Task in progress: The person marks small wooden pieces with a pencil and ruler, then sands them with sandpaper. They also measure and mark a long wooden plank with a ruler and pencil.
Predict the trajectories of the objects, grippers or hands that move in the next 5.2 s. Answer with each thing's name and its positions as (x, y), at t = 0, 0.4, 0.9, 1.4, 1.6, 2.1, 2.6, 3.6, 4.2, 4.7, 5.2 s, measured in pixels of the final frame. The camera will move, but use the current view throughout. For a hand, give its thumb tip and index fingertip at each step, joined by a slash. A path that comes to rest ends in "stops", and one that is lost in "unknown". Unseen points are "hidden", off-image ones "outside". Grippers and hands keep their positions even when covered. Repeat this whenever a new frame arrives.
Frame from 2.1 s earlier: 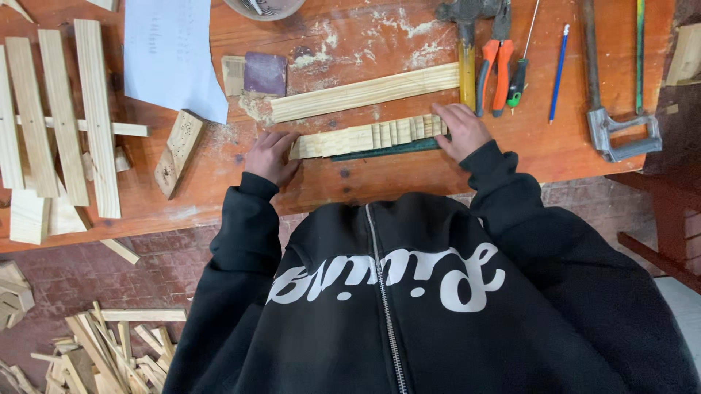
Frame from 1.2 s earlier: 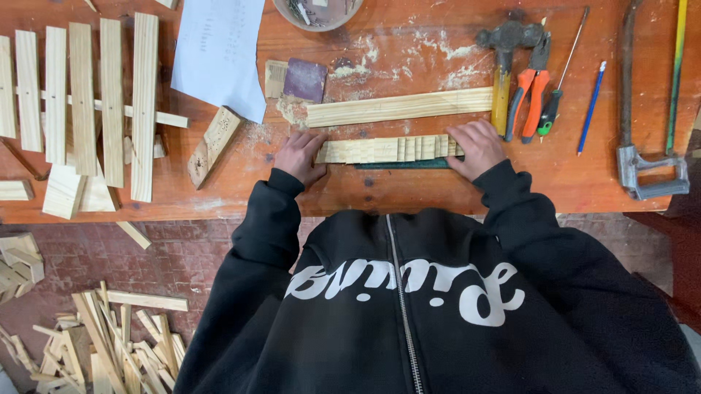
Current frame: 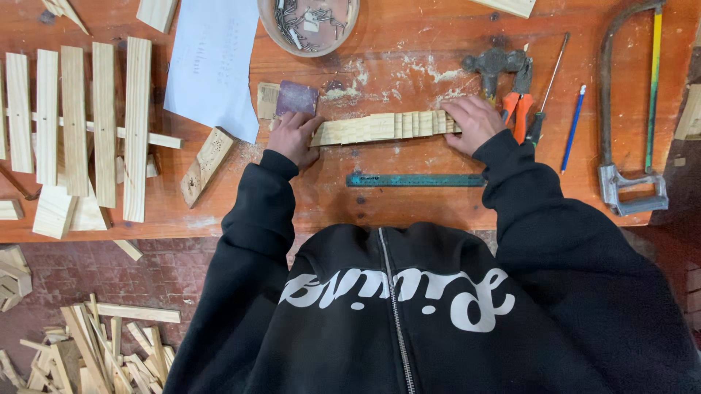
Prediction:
stepped stack of wooden pieces: (383, 127) (382, 125) (378, 126) (375, 118) (374, 115) stops
purple sandpaper: (297, 100) (297, 100) (297, 100) (297, 100) (297, 100) (297, 100) (297, 100) (239, 77) (246, 58) (231, 64) (163, 165)
left hand: (318, 150)/(321, 119) (311, 150)/(317, 116) (309, 147)/(310, 116) (306, 136)/(306, 106) (305, 134)/(304, 102) (302, 130)/(302, 97) (312, 134)/(306, 104) (278, 95)/(269, 81) (284, 90)/(265, 60) (273, 91)/(264, 90) (231, 157)/(226, 144)
right hand: (450, 136)/(444, 107) (448, 134)/(440, 104) (444, 135)/(437, 104) (441, 130)/(436, 99) (441, 126)/(434, 95) (439, 124)/(433, 93) (426, 132)/(428, 89) (324, 170)/(321, 164) (296, 175)/(295, 167) (351, 191)/(350, 174) (378, 183)/(377, 176)

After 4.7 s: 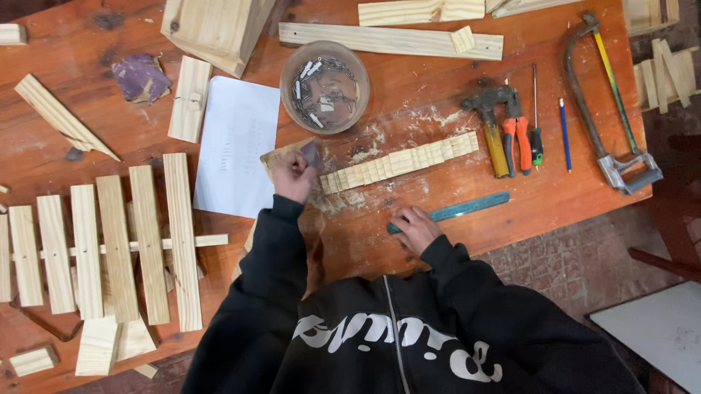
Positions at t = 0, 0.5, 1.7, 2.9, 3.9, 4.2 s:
purple sandpaper: (306, 156) (325, 221) (403, 220) (395, 224) stops
small square wooden block: hidden hidden hidden (434, 192) (424, 214) (444, 195)
green metal ruler: (450, 211) (466, 207) (500, 204) stops
left hand: (309, 168)/(303, 169) (310, 236)/(303, 226) (379, 234)/(376, 228) (400, 229)/(399, 219) (421, 223)/(403, 213) (421, 223)/(400, 213)
right hand: (397, 237)/(392, 222) (418, 223)/(416, 217) (424, 202)/(421, 191) (428, 204)/(428, 182) (423, 215)/(427, 208) (438, 201)/(442, 196)

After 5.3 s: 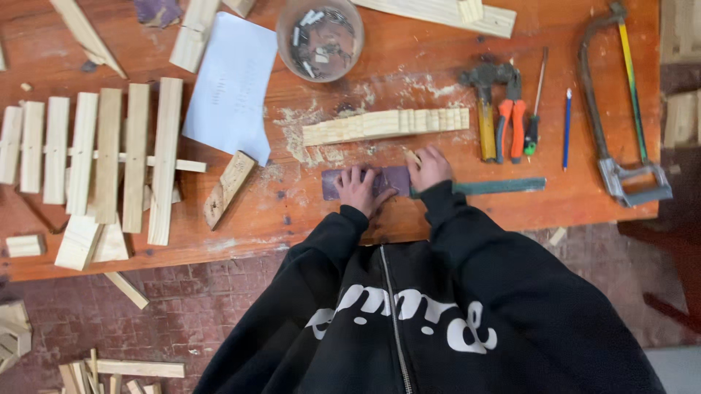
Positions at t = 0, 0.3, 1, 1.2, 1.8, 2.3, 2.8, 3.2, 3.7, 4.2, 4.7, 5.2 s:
purple sandpaper: (367, 183) (355, 185) (349, 189) (356, 192) (351, 188) (353, 184) (355, 183) (356, 182) (356, 182) (347, 181) (347, 181) (370, 177)
small square wooden block: (412, 156) (394, 175) (391, 178) (402, 157) (392, 175) (391, 176) (396, 168) (394, 172) (391, 174) (393, 168) (389, 159) hidden
left hand: (395, 192)/(376, 175) (388, 196)/(374, 175) (389, 194)/(371, 176) (390, 194)/(372, 176) (388, 194)/(372, 174) (388, 192)/(372, 173) (390, 190)/(372, 172) (388, 190)/(372, 172) (386, 188)/(371, 171) (395, 187)/(380, 170) (384, 166)/(381, 162) (373, 191)/(361, 162)
right hand: (408, 165)/(412, 159) (391, 182)/(393, 174) (391, 180)/(396, 174) (397, 164)/(403, 159) (394, 178)/(398, 171) (388, 178)/(394, 169) (394, 172)/(399, 161) (389, 181)/(396, 173) (388, 178)/(395, 171) (393, 172)/(394, 168) (392, 168)/(389, 145) (388, 133)/(381, 106)

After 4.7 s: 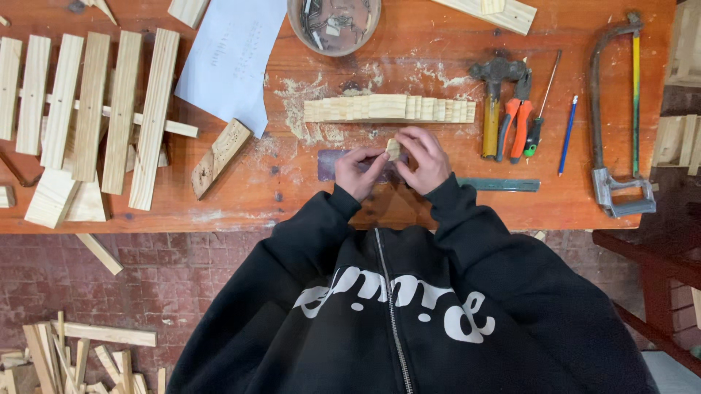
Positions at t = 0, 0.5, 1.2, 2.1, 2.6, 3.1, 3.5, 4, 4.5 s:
purple sandpaper: (345, 165) (370, 165) (372, 162) (293, 151) (265, 155) (263, 164) stops
left hand: (388, 156)/(385, 151) (372, 180)/(363, 149) (360, 177)/(361, 144) (277, 158)/(271, 153) (254, 167)/(258, 174) (162, 237)/(158, 232) (81, 308)/(94, 309) outside outside
right hand: (395, 159)/(396, 134) (394, 122)/(390, 94) (376, 161)/(377, 141) (295, 145)/(307, 123) (297, 138)/(298, 152) (191, 200)/(216, 214) (100, 269)/(106, 267) outside outside

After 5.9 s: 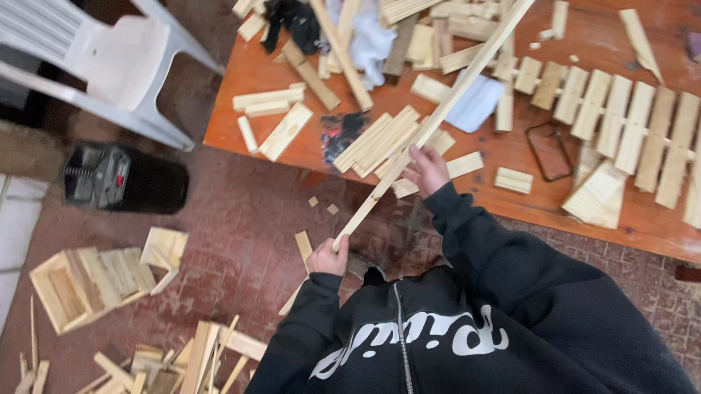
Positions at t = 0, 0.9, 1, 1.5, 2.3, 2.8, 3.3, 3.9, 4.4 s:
long thin wooden plank: (455, 96) outside outside outside outside outside outside outside outside
left hand: (346, 237)/(334, 249) (572, 235)/(552, 230) (592, 237)/(575, 232) (699, 225)/(685, 212) outside outside outside outside outside
right hand: (407, 146)/(415, 148) outside outside outside outside outside outside outside outside

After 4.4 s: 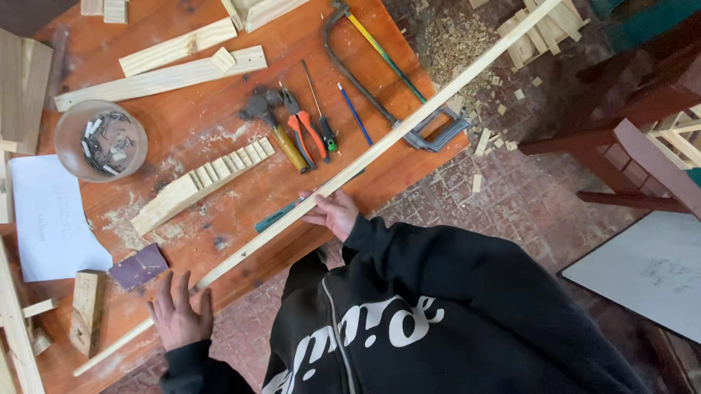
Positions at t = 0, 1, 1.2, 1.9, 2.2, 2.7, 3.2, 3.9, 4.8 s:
long thin wooden plank: (345, 175) (353, 137) (348, 143) (263, 214) (225, 236) (164, 258) (170, 274) (149, 318) (161, 340)
left hand: (211, 287)/(191, 271) (199, 265)/(187, 259) (162, 293)/(148, 286) (214, 246)/(222, 238) (179, 266)/(188, 261) (97, 290)/(107, 285) (202, 255)/(200, 255) (179, 299)/(178, 299) (197, 313)/(202, 311)
right hand: (313, 196)/(314, 190) (389, 129)/(396, 117) (415, 87)/(398, 87) (304, 181)/(299, 179) (306, 183)/(312, 180) (315, 174)/(319, 182) (300, 194)/(308, 193) (365, 171)/(361, 180) (374, 170)/(370, 179)

